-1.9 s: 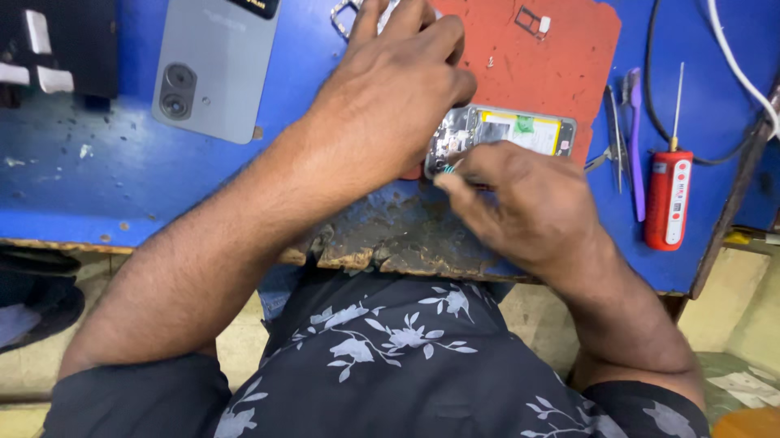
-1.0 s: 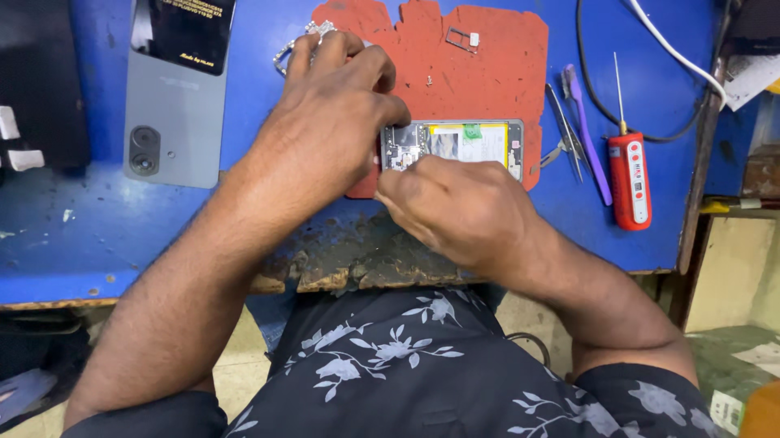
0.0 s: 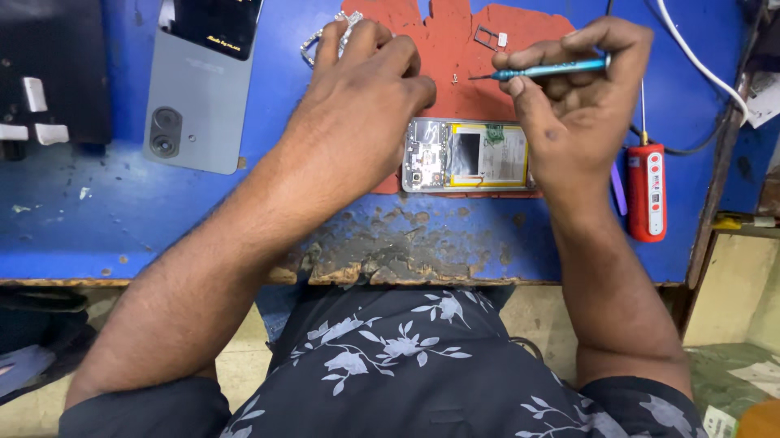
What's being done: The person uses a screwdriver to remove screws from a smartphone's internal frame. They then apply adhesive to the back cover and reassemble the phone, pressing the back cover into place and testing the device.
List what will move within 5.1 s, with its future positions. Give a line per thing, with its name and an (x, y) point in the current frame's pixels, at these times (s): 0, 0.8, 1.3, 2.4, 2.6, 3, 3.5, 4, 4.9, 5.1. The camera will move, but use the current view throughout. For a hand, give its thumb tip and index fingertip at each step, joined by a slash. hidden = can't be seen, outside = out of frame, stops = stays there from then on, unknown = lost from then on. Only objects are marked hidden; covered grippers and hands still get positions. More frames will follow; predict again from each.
teal precision screwdriver: (544, 71) (527, 69) (537, 105) (538, 110) (545, 121) (461, 197) (454, 199) (468, 184) (553, 142) (532, 142)
left hand: (402, 112)/(417, 106) (416, 98)/(420, 79) (442, 120)/(432, 108) (439, 121)/(428, 106) (425, 103)/(417, 95) (410, 81)/(407, 77) (412, 81)/(411, 83) (417, 86)/(417, 81) (461, 135)/(451, 113) (457, 131)/(452, 115)
right hand: (511, 71)/(567, 48) (502, 74)/(555, 50) (499, 108)/(573, 93) (501, 115)/(573, 100) (512, 117)/(585, 107) (450, 198)/(481, 188) (442, 203)/(469, 195) (443, 184)/(476, 159) (526, 138)/(604, 126) (507, 144)/(576, 134)

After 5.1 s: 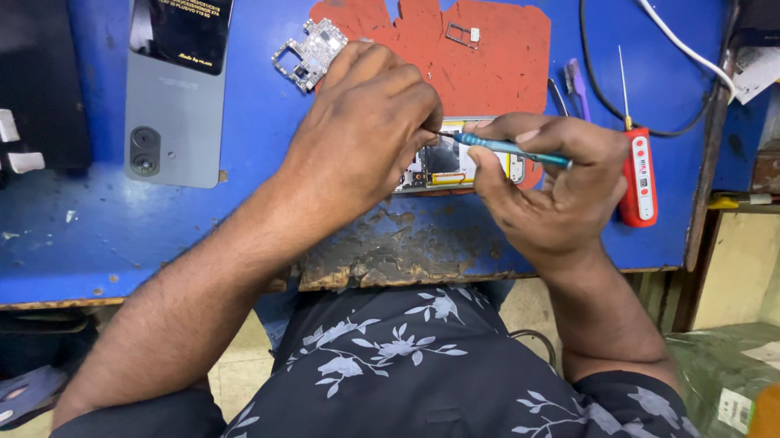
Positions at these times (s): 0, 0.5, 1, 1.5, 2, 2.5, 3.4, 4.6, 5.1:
teal precision screwdriver: (505, 147) (499, 173) (469, 197) (466, 198) (468, 200) (475, 190) (473, 182) (446, 194) (442, 203)
left hand: (432, 138)/(424, 124) (405, 160)/(413, 114) (385, 152)/(404, 140) (391, 149)/(401, 142) (390, 152)/(404, 140) (387, 152)/(402, 140) (389, 152)/(400, 143) (386, 150)/(406, 143) (389, 153)/(411, 141)
right hand: (482, 149)/(546, 138) (477, 171)/(523, 160) (458, 194)/(483, 189) (455, 197)/(481, 189) (457, 199)/(483, 193) (456, 188)/(497, 175) (456, 184)/(496, 166) (438, 196)/(465, 177) (439, 200)/(465, 191)

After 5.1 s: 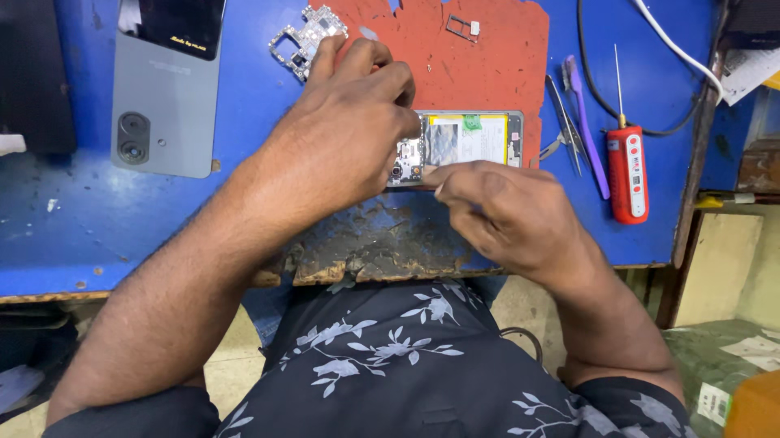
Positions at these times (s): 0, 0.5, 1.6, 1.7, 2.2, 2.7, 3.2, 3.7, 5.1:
teal precision screwdriver: (441, 195) (435, 194) (434, 180) (438, 184) (435, 181) (435, 181) (448, 195) (518, 173) (507, 178)
left hand: (388, 144)/(410, 132) (387, 143)/(406, 136) (387, 142)/(407, 132) (384, 133)/(407, 129) (384, 138)/(409, 131) (385, 143)/(405, 131) (386, 144)/(402, 130) (404, 141)/(433, 125) (408, 128)/(424, 97)
right hand: (438, 191)/(465, 182) (428, 193)/(456, 181) (443, 194)/(453, 179) (440, 194)/(452, 180) (440, 190)/(454, 176) (436, 190)/(455, 171) (427, 204)/(452, 168) (489, 180)/(552, 154) (478, 176)/(537, 162)

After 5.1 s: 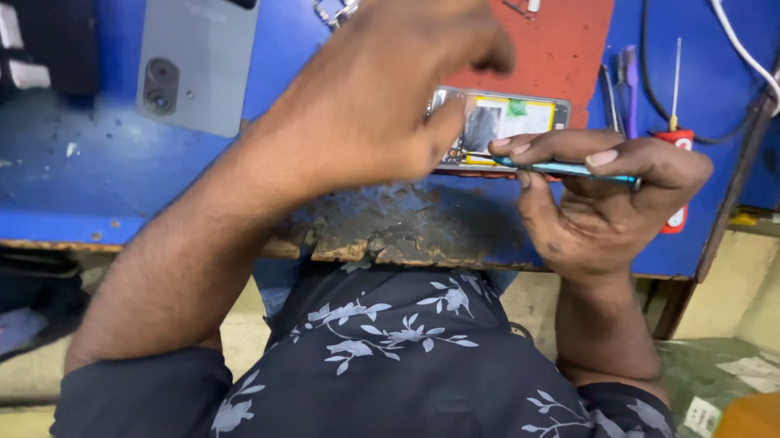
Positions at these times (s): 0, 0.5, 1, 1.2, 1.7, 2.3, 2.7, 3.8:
teal precision screwdriver: (561, 168) (493, 179) (477, 169) (465, 165) (462, 160) (450, 164) (447, 164) hidden
right hand: (526, 163)/(602, 153) (475, 172)/(507, 165) (451, 169)/(486, 155) (454, 178)/(488, 157) (458, 175)/(478, 147) (450, 186)/(463, 172) (452, 191)/(471, 169) (453, 180)/(466, 163)

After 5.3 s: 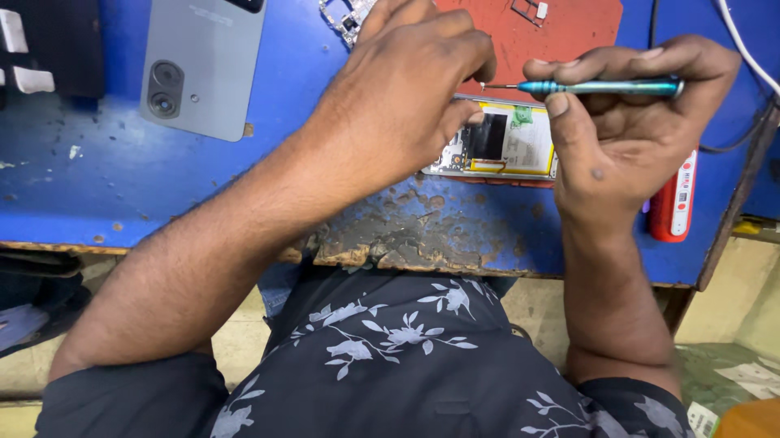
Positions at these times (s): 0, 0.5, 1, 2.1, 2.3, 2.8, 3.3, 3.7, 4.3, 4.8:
teal precision screwdriver: (590, 88) (590, 99) (588, 103) (585, 109) (592, 114) (524, 117) (521, 117) (521, 125) (454, 163) (452, 161)
left hand: (468, 105)/(474, 77) (468, 100)/(466, 93) (476, 104)/(460, 99) (473, 103)/(457, 97) (465, 94)/(449, 91) (436, 52)/(442, 38) (434, 60)/(444, 46) (440, 64)/(446, 46) unknown
right hand: (556, 91)/(636, 76) (553, 100)/(637, 91) (552, 104)/(635, 98) (555, 106)/(633, 104) (561, 117)/(642, 108) (506, 126)/(563, 81) (501, 127)/(557, 81) (497, 134)/(554, 101) (459, 171)/(471, 152) (453, 165)/(465, 156)

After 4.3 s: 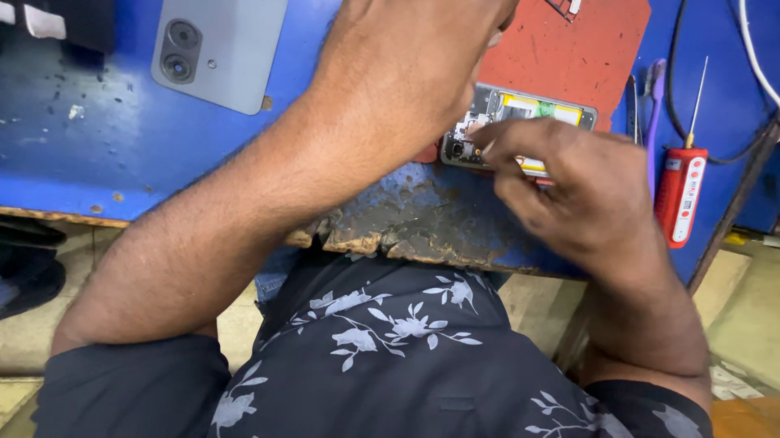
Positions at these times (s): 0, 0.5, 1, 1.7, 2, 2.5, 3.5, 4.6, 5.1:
teal precision screwdriver: (485, 150) (484, 148) (483, 142) (574, 118) (621, 106) (648, 113) (728, 153) (647, 191) (653, 187)
right hand: (487, 158)/(506, 138) (484, 152)/(500, 142) (479, 142)/(499, 133) (479, 157)/(489, 137) (552, 112)/(631, 85) (602, 110)/(697, 109) (675, 143)/(768, 135) (612, 181)/(671, 179) (598, 175)/(664, 163)

